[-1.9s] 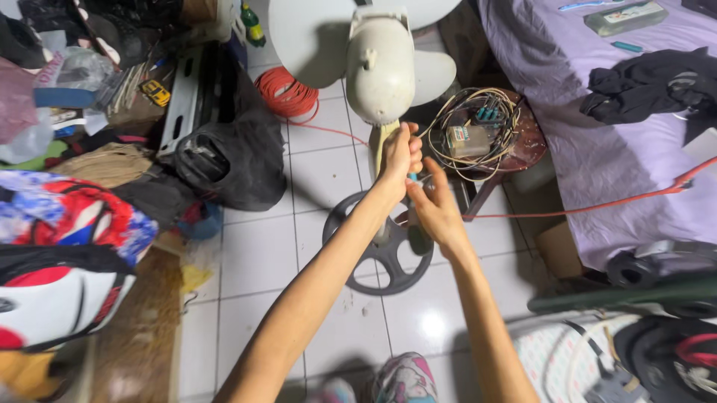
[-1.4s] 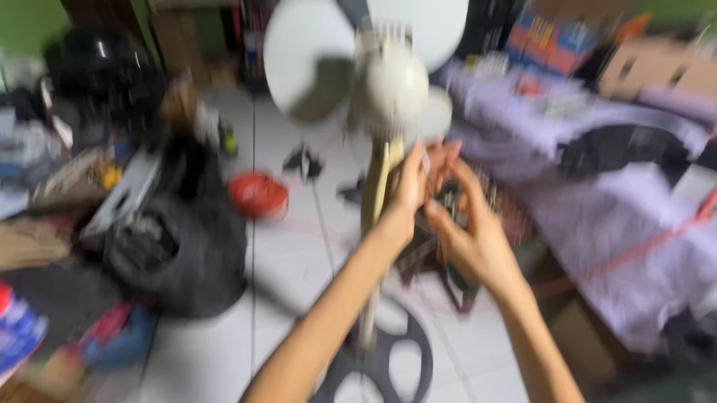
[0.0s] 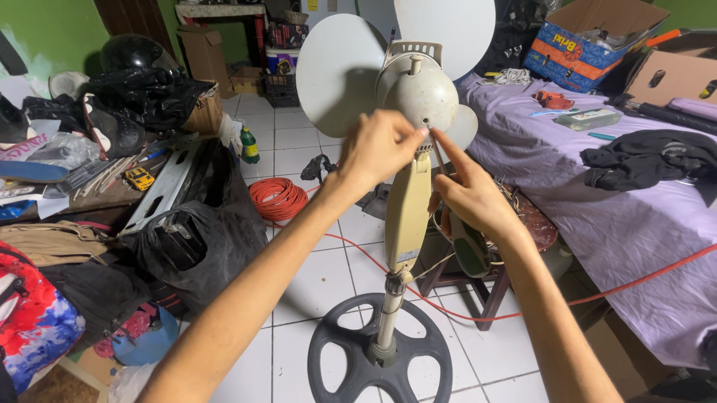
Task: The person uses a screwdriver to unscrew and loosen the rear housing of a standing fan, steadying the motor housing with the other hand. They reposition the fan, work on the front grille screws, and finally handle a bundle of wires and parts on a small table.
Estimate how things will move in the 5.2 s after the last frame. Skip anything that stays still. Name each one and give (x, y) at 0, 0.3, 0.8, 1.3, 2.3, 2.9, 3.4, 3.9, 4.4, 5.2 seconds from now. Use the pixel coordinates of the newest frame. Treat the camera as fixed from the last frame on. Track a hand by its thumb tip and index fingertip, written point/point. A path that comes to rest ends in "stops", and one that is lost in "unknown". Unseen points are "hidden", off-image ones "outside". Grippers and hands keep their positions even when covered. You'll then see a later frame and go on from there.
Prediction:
green-handled screwdriver: (463, 229) (475, 224) (477, 228) (474, 211) (465, 192) (460, 204) (466, 214) (464, 221) (493, 259) hidden
cream standing fan: (411, 193) (411, 193) (412, 186) (414, 180) (407, 164) (405, 167) (409, 174) (409, 175) (412, 188) (391, 246)
left hand: (421, 129)/(414, 136) (424, 162)/(448, 90) (424, 144)/(447, 72) (430, 143)/(451, 67) (416, 117)/(433, 49) (415, 122)/(432, 54) (417, 129)/(438, 59) (417, 131)/(438, 59) (442, 134)/(456, 61) outside
right hand: (438, 183)/(435, 128) (452, 185)/(447, 128) (455, 184)/(451, 131) (450, 168)/(442, 118) (444, 153)/(439, 104) (438, 164)/(434, 117) (446, 171)/(443, 122) (444, 176)/(442, 127) (480, 226)/(488, 172) outside

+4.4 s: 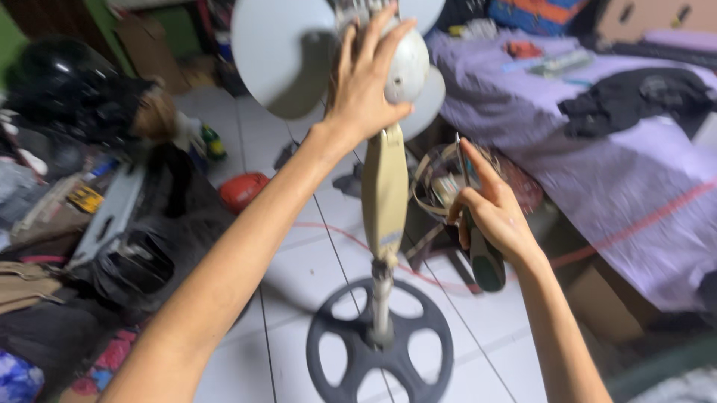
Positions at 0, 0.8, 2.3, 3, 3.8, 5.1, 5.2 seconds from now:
cream standing fan: (385, 168) (372, 234) (372, 234) (401, 163) (405, 165) (396, 171) (394, 175)
left hand: (409, 104)/(412, 16) (652, 386)/outside (421, 217)/(423, 215) (395, 36)/(374, 18) (431, 80)/(386, 33) (400, 124)/(366, 43) (400, 99)/(368, 38)
right hand: (462, 199)/(463, 140) outside (475, 200)/(497, 171) (400, 46)/(422, 1) (394, 36)/(411, 30) (399, 152)/(443, 88) (387, 151)/(439, 89)

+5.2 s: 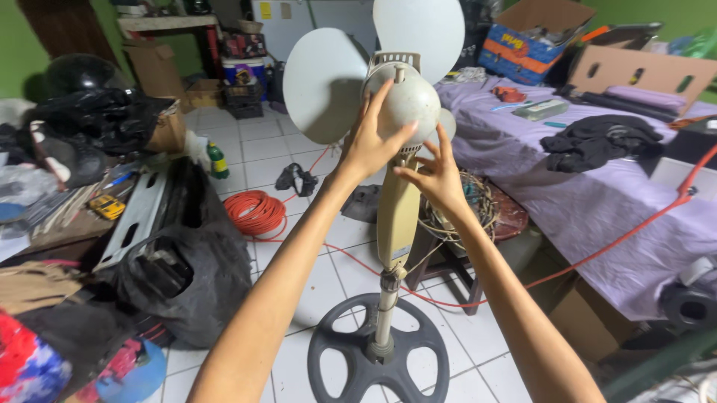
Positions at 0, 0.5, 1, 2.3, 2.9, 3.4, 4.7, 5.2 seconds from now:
cream standing fan: (400, 196) (380, 192) (382, 185) (389, 183) (391, 183) (389, 186) hidden hidden
left hand: (413, 131)/(387, 79) (400, 103)/(370, 53) (411, 86)/(390, 54) (408, 81)/(392, 47) (414, 82)/(396, 47) (413, 93)/(364, 57) unknown
right hand: (397, 174)/(443, 124) (355, 146)/(420, 113) (361, 143)/(430, 105) (367, 142)/(438, 107) (371, 142)/(439, 107) (369, 143)/(436, 109) outside outside

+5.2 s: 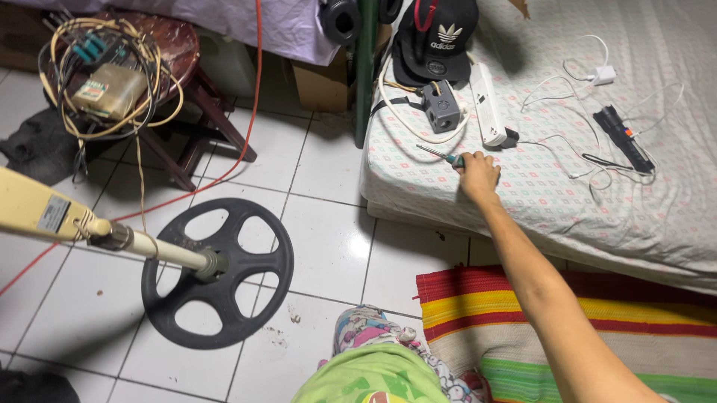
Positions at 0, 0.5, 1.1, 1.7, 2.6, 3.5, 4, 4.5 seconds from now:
green-handled screwdriver: (460, 161) (327, 138) outside outside outside outside outside outside
right hand: (451, 167)/(458, 152) (329, 150)/(325, 130) outside/(1, 67) outside outside outside outside outside

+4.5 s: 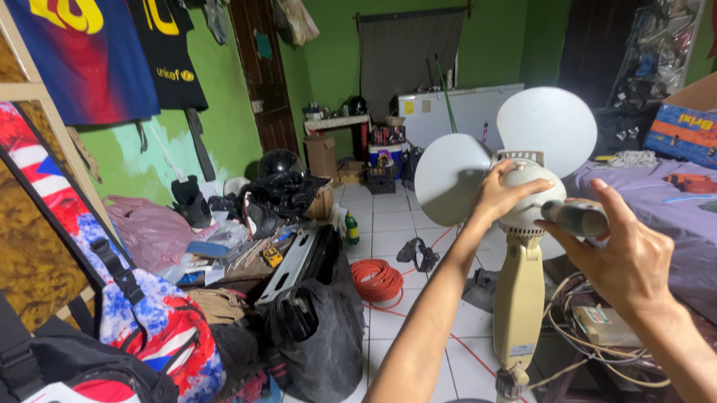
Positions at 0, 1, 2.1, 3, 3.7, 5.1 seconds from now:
green-handled screwdriver: (569, 216) (561, 206) (559, 213) (556, 300) (584, 335) (580, 316)
cream standing fan: (520, 276) (524, 266) (521, 269) (516, 287) (526, 296) (524, 297)
left hand: (552, 183)/(514, 158) (564, 171)/(520, 147) (566, 169)/(519, 143) (547, 234)/(507, 189) (570, 245)/(519, 201) (572, 239)/(522, 195)
right hand: (548, 230)/(599, 185) (542, 212)/(586, 177) (537, 221)/(560, 215) (554, 313)/(586, 302) (594, 360)/(610, 363) (574, 320)/(613, 348)

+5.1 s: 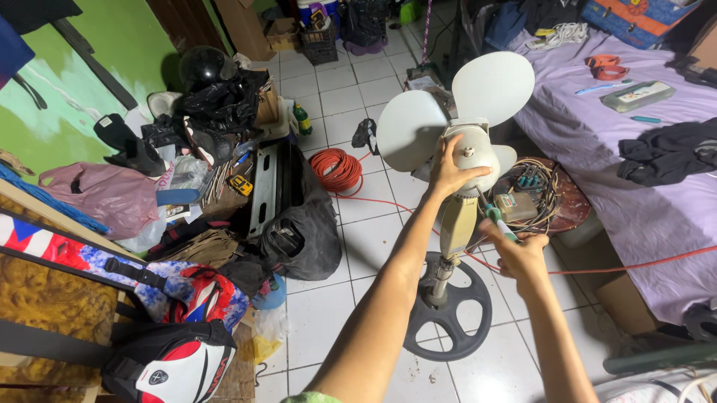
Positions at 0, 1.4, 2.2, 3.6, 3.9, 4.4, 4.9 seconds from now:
green-handled screwdriver: (496, 221) (494, 221) (494, 221) (488, 209) stops
left hand: (498, 168)/(464, 123) (493, 167)/(459, 126) (496, 166)/(462, 126) (490, 155)/(446, 122) stops
right hand: (492, 226)/(513, 237) (500, 220)/(491, 230) (496, 218)/(488, 220) (493, 210)/(487, 220) (499, 205)/(485, 212) (483, 223)/(495, 228) (488, 212)/(481, 223)

